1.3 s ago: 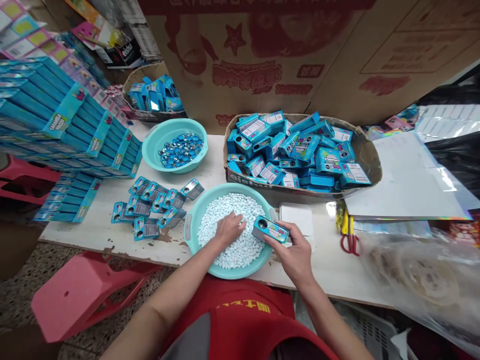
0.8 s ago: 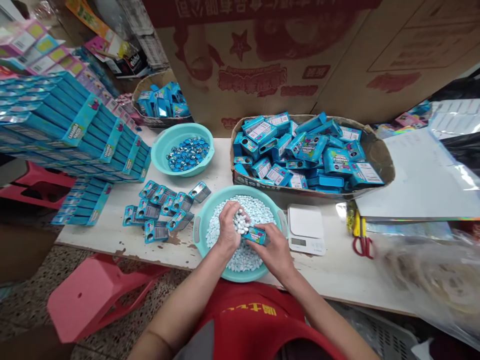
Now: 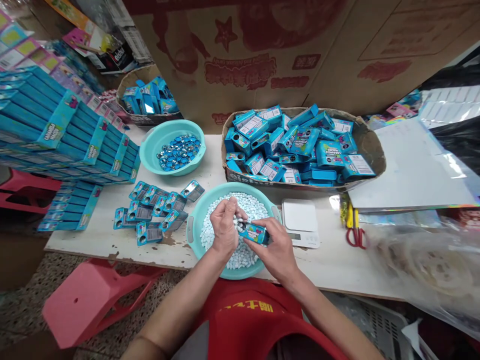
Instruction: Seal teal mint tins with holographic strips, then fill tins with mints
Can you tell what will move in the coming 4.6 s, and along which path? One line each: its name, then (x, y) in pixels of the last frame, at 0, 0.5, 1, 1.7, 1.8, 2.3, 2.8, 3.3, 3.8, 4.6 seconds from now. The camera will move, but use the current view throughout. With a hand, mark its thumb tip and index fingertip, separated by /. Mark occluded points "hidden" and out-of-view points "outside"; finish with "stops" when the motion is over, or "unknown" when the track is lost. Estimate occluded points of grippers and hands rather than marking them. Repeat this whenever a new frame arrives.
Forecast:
teal mint tin: (253, 233) (253, 232) (257, 231) (261, 223) (262, 221) (308, 217) stops
teal mint tin: (238, 140) (238, 140) (238, 140) (238, 140) (238, 140) (237, 144) (238, 148) (262, 232) (273, 235) (247, 229)
left hand: (235, 197)/(238, 213) (234, 195)/(237, 211) (239, 195)/(244, 214) (252, 186)/(254, 204) (246, 184)/(250, 203) (248, 147)/(235, 138) (247, 157)/(233, 146) (234, 212)/(227, 204) (242, 210)/(238, 215) (235, 199)/(234, 203)
right hand: (246, 235)/(250, 224) (246, 235)/(249, 224) (252, 236)/(258, 224) (260, 227)/(263, 215) (263, 227)/(267, 215) (311, 216)/(314, 212) (315, 222)/(338, 209) (261, 238)/(263, 224) (269, 238)/(274, 230) (244, 236)/(247, 224)

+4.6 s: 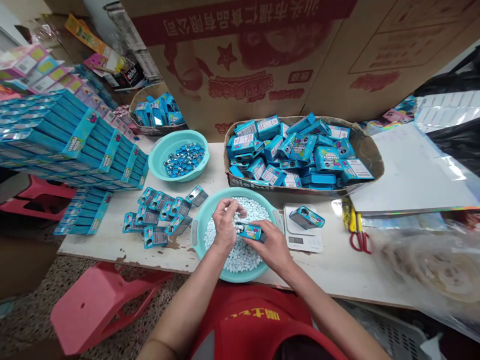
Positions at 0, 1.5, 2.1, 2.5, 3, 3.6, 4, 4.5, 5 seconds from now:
teal mint tin: (249, 231) (282, 232) (253, 234) (252, 232) (254, 236) (256, 232) (258, 234) (264, 235) (341, 267)
left hand: (237, 201)/(236, 205) (260, 222)/(258, 220) (229, 209)/(233, 214) (234, 203)/(235, 208) (241, 203)/(242, 209) (245, 204)/(246, 209) (246, 203)/(247, 208) (259, 207)/(261, 210) (299, 215)/(303, 203)
right hand: (246, 237)/(248, 225) (274, 235)/(280, 222) (250, 238)/(250, 228) (248, 238)/(249, 228) (252, 236)/(252, 226) (252, 237)/(253, 227) (254, 238)/(256, 226) (260, 240)/(262, 230) (339, 268)/(346, 264)

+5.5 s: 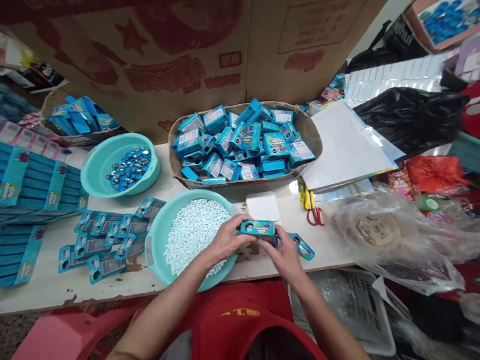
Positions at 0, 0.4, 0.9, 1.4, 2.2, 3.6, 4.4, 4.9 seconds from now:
teal mint tin: (257, 229) (222, 240) (225, 241) (264, 210) (265, 209) (238, 216) (200, 229) (204, 228)
left hand: (254, 231)/(251, 218) (196, 214)/(205, 223) (211, 226)/(212, 222) (203, 213)/(206, 216) (208, 217)/(210, 218) (225, 209)/(227, 207) (176, 220)/(193, 219) (185, 227)/(192, 220)
right hand: (262, 240)/(270, 226) (216, 251)/(225, 239) (222, 248)/(230, 240) (258, 215)/(269, 210) (296, 233)/(302, 229) (236, 220)/(237, 211) (201, 233)/(200, 223) (202, 235)/(204, 223)

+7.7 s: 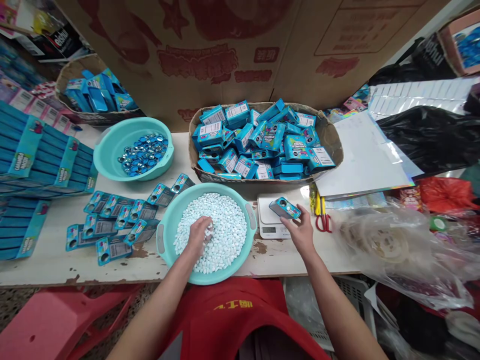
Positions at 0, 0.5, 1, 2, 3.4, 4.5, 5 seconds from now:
teal mint tin: (286, 209) (239, 223) (226, 229) (285, 208) (314, 241) (225, 243) (227, 238)
teal mint tin: hidden hidden hidden (220, 125) (288, 202) (279, 207) (279, 207)
handful of white mints: (208, 232) (203, 214) (203, 218) hidden hidden hidden hidden
left hand: (213, 218)/(212, 225) (197, 192)/(203, 206) (200, 196)/(205, 208) (228, 134)/(218, 123) (281, 208)/(288, 205) (204, 212)/(206, 232) (207, 239)/(212, 217)
right hand: (285, 217)/(295, 207) (237, 230)/(239, 219) (220, 234)/(223, 223) (311, 231)/(312, 225) (314, 246)/(319, 241) (225, 249)/(227, 239) (226, 245)/(231, 235)

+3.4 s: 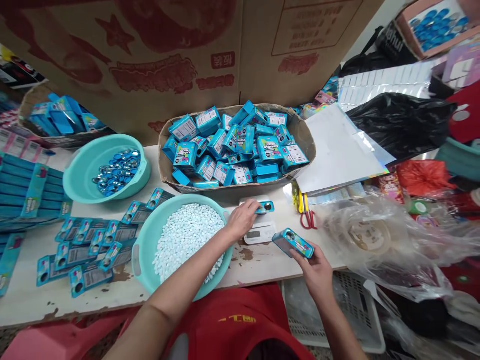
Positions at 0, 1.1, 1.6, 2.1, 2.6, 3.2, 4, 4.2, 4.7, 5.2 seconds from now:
teal mint tin: (293, 244) (201, 257) (203, 252) (106, 308) (114, 275) (112, 280) stops
teal mint tin: (262, 207) (252, 213) (252, 213) (252, 213) (252, 213) (259, 211) (185, 266) (190, 259) (191, 252) (192, 256)
left hand: (257, 214)/(264, 210) (163, 234)/(170, 254) (179, 257)/(183, 233) (102, 303)/(92, 299) (121, 273)/(114, 265) (198, 232)/(195, 229) (160, 230)/(168, 234) (163, 228)/(169, 235) (167, 225)/(174, 233) (169, 224)/(175, 229)
right hand: (292, 250)/(299, 242) (198, 266)/(200, 255) (199, 262)/(204, 250) (266, 225)/(274, 217) (261, 207)/(286, 203) (258, 212)/(277, 202) (188, 265)/(186, 251) (192, 261)/(194, 246) (192, 256)/(198, 240) (192, 256)/(196, 241)

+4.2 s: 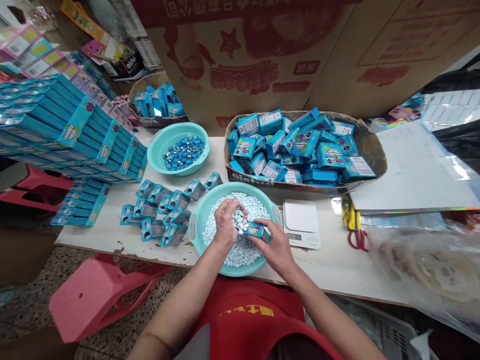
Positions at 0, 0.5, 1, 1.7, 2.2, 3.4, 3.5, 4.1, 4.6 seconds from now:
teal mint tin: (257, 230) (256, 225) (259, 228) (270, 215) (252, 227) (258, 223) (257, 224) (268, 221) (321, 206)
handful of white mints: (240, 220) (241, 217) (244, 222) (238, 222) (234, 222) (242, 216) (242, 217) (234, 207) hidden
left hand: (238, 198)/(238, 206) (241, 197)/(243, 206) (242, 196)/(244, 202) (252, 217)/(252, 212) (233, 205)/(233, 212) (239, 195)/(238, 200) (240, 194)/(239, 200) (237, 191)/(237, 198) (257, 156)/(248, 140)
right hand: (250, 234)/(254, 222) (250, 230)/(256, 219) (252, 230)/(256, 219) (268, 226)/(278, 214) (251, 233)/(253, 222) (252, 229)/(258, 219) (253, 229)/(259, 219) (267, 227)/(274, 215) (317, 212)/(328, 208)

